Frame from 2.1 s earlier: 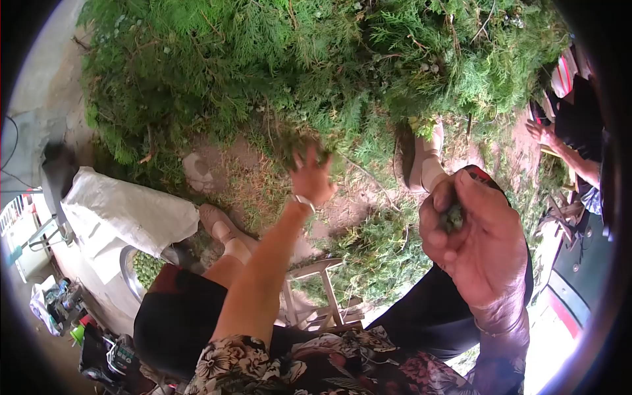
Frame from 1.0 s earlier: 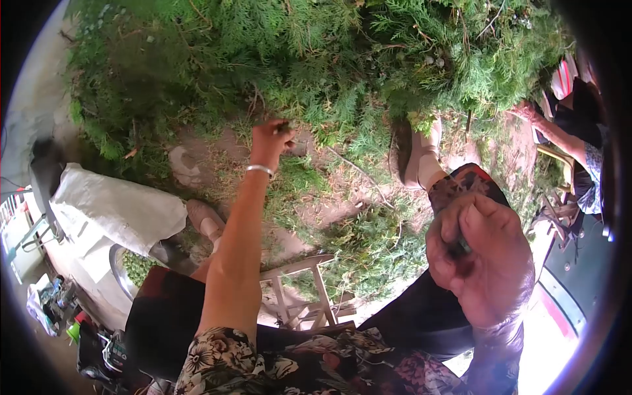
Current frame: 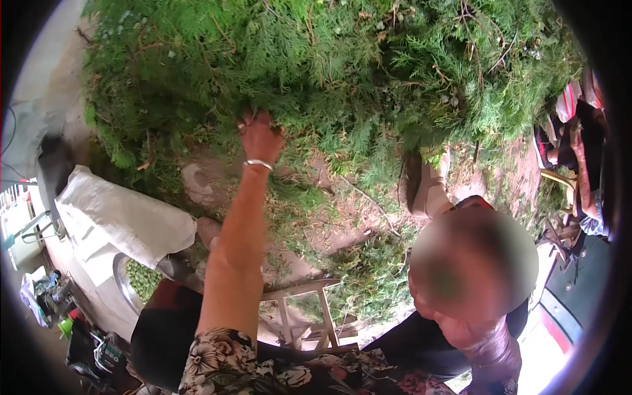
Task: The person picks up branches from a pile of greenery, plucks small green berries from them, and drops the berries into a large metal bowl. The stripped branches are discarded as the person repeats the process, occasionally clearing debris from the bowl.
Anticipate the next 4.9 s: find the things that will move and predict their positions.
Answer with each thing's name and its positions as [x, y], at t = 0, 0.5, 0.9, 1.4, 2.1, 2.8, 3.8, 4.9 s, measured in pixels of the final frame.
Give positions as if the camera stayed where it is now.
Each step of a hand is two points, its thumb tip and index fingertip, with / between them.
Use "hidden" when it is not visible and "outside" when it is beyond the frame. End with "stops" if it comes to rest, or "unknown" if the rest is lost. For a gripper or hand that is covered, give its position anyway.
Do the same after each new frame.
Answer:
handful of green berries: [442, 279] [427, 298] hidden hidden [420, 302] [418, 305] [434, 307] hidden
small cypress sprigs with berries: hidden hidden hidden hidden hidden [293, 167] [298, 198] outside
left hand: [274, 129]/[261, 109] [265, 188]/[266, 168] [284, 154]/[276, 142] [297, 179]/[295, 176] [285, 136]/[281, 130] [295, 166]/[288, 161] [293, 187]/[296, 178] outside
right hand: [455, 239]/[424, 270] [440, 252]/[410, 285] [433, 260]/[410, 289] [430, 267]/[412, 289] [419, 273]/[403, 291] [419, 277]/[403, 291] [429, 275]/[410, 281] outside

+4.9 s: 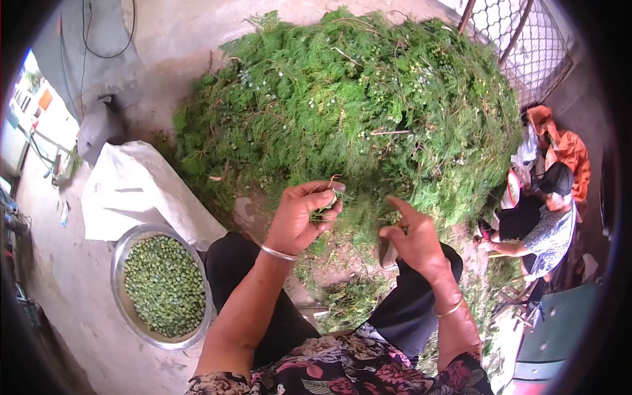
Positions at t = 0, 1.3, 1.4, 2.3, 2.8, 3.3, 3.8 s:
left hand: [330, 193]/[338, 189] [321, 199]/[324, 198] [328, 201]/[329, 201] [303, 177]/[299, 187] [268, 181]/[280, 194] [265, 177]/[284, 186] [287, 178]/[337, 184]
right hand: [382, 229]/[379, 224] [332, 213]/[334, 211] [333, 215]/[336, 210] [87, 224]/[91, 235] [104, 222]/[109, 252] [284, 188]/[268, 188] [339, 221]/[345, 211]

